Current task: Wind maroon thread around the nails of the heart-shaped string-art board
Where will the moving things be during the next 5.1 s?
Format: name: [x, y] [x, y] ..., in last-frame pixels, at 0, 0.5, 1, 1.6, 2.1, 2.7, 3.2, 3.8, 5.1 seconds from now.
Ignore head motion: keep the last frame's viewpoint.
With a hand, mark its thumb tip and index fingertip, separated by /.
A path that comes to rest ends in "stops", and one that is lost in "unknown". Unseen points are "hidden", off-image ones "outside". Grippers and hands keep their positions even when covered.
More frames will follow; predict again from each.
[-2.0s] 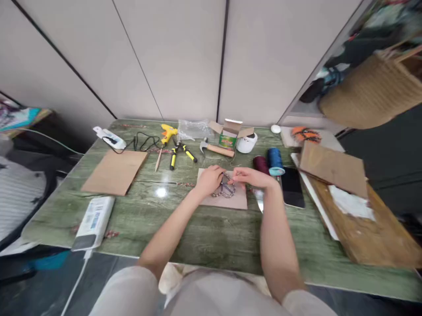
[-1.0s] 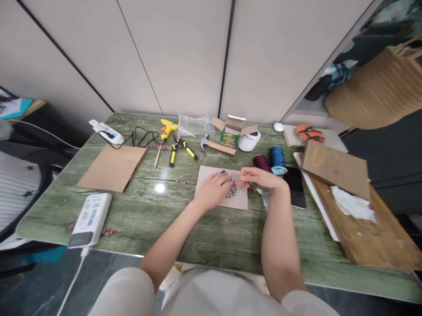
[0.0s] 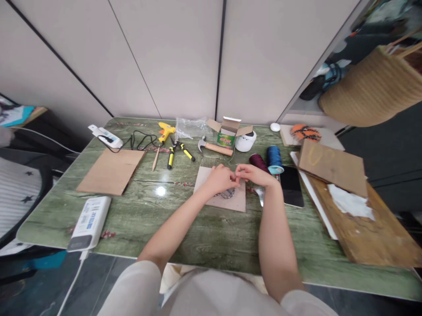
maroon thread strand: [235, 176] [235, 172] [231, 168] [229, 167] [225, 165] [227, 167] [228, 168] [233, 180] [236, 181]
left hand: [238, 184]/[235, 183] [238, 175]/[233, 178] [228, 169]/[226, 170] [223, 166]/[221, 169] [218, 164]/[218, 165] [218, 170]/[218, 170] [220, 173]/[217, 174] [219, 175]/[220, 175] [233, 190]/[233, 178]
right hand: [237, 175]/[238, 176] [237, 170]/[237, 171] [236, 170]/[236, 173] [236, 169]/[236, 171] [235, 166]/[233, 168] [235, 168]/[235, 171] [235, 167]/[237, 170] [235, 180]/[236, 183] [237, 182]/[240, 184]

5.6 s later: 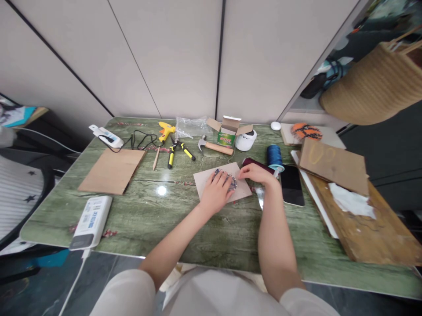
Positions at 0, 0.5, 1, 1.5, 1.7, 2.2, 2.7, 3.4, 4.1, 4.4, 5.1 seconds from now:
maroon thread strand: [236, 177] [237, 168] [226, 164] [224, 162] [226, 163] [233, 156] [227, 160] [230, 163] [226, 176] [226, 181] [231, 181]
left hand: [234, 191]/[233, 178] [221, 190]/[224, 173] [224, 172]/[224, 162] [224, 164]/[224, 165] [221, 163]/[222, 163] [218, 161]/[220, 161] [215, 161]/[217, 161] [214, 171]/[215, 170] [216, 173]/[219, 172] [213, 171]/[221, 166] [229, 182]/[231, 181]
right hand: [238, 177]/[240, 179] [237, 167]/[239, 171] [228, 164]/[231, 167] [227, 164]/[226, 162] [231, 166]/[229, 163] [258, 143]/[249, 146] [251, 144]/[244, 156] [234, 156]/[236, 166] [229, 175]/[226, 180] [229, 182]/[226, 184] [239, 184]/[231, 185]

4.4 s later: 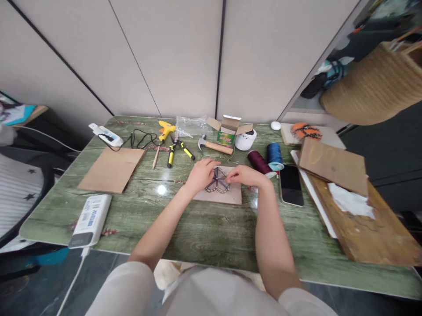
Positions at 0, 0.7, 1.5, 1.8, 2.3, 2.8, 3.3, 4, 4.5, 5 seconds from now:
maroon thread strand: [226, 180] [230, 180] [233, 181] [232, 171] [234, 162] [227, 162] [228, 161] [226, 162] stops
left hand: [212, 170]/[221, 165] [228, 181]/[230, 180] [227, 181]/[230, 179] [230, 177]/[231, 173] [230, 170]/[229, 170] [222, 162]/[221, 162] [224, 162]/[221, 162] [219, 162]/[217, 160] [217, 164]/[216, 164] [217, 166]/[222, 169]
right hand: [228, 181]/[226, 183] [238, 183]/[230, 184] [242, 181]/[233, 183] [239, 172]/[233, 172] [239, 158]/[236, 157] [234, 163]/[233, 165] stops

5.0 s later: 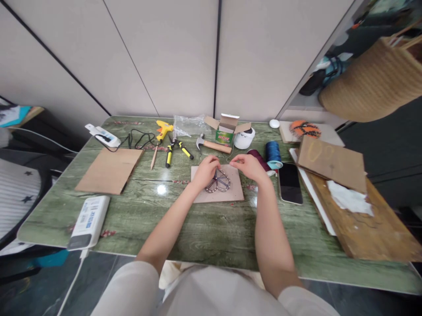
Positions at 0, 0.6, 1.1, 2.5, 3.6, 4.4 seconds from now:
maroon thread strand: [226, 164] [225, 166] [227, 171] [229, 177] [230, 180] [230, 182]
left hand: [216, 166]/[221, 169] [215, 170]/[219, 172] [218, 174]/[218, 173] [217, 178]/[220, 175] stops
right hand: [232, 164]/[232, 165] [231, 166]/[232, 167] [235, 171]/[228, 174] [237, 177]/[230, 180] [238, 178]/[232, 182] [237, 179]/[233, 183]

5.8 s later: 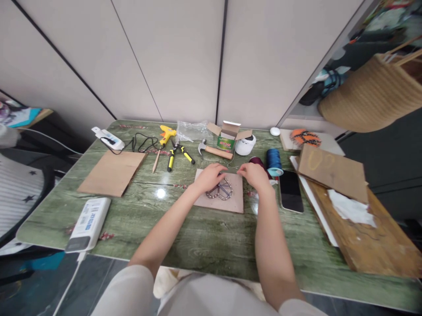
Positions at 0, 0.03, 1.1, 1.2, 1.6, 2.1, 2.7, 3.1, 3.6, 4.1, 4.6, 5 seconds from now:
maroon thread strand: [233, 171] [233, 171] [234, 160] [232, 160] [228, 165] [227, 169] [231, 178] [233, 180] [234, 183] [233, 173] [233, 163] [225, 164]
left hand: [226, 174]/[228, 170] [228, 175]/[229, 171] [223, 163]/[223, 164] [220, 162]/[221, 164] [213, 166]/[213, 167] [212, 171]/[211, 173] [214, 174]/[213, 174] [229, 193]/[223, 174] [219, 192]/[226, 183] [219, 187]/[221, 168] [230, 170]/[231, 171] [223, 164]/[222, 165]
right hand: [239, 172]/[240, 173] [238, 171]/[239, 172] [264, 147]/[249, 152] [265, 145]/[253, 157] [246, 151]/[246, 166] [239, 155]/[240, 170] [234, 179]/[234, 181] [236, 181]/[235, 182] [237, 185]/[236, 186] [237, 172]/[234, 173] [236, 163]/[234, 164] [231, 163]/[226, 166]

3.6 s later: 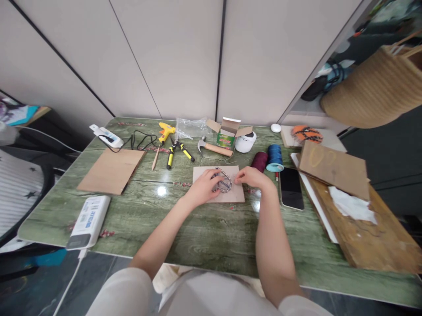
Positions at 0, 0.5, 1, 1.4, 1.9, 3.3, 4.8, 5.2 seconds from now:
maroon thread strand: [233, 181] [233, 171] [233, 160] [224, 161] [219, 161] [224, 166] [228, 179] [230, 183]
left hand: [219, 190]/[226, 180] [218, 185]/[220, 165] [229, 168]/[230, 168] [222, 162]/[221, 163] [218, 163]/[218, 164] [217, 169]/[219, 168] [225, 189]/[230, 180] [225, 190]/[230, 179]
right hand: [236, 182]/[236, 183] [236, 169]/[234, 171] [236, 160]/[234, 162] [230, 160]/[226, 163] [226, 163]/[222, 161] [230, 167]/[224, 166] [231, 180]/[231, 183] [233, 184]/[233, 186]

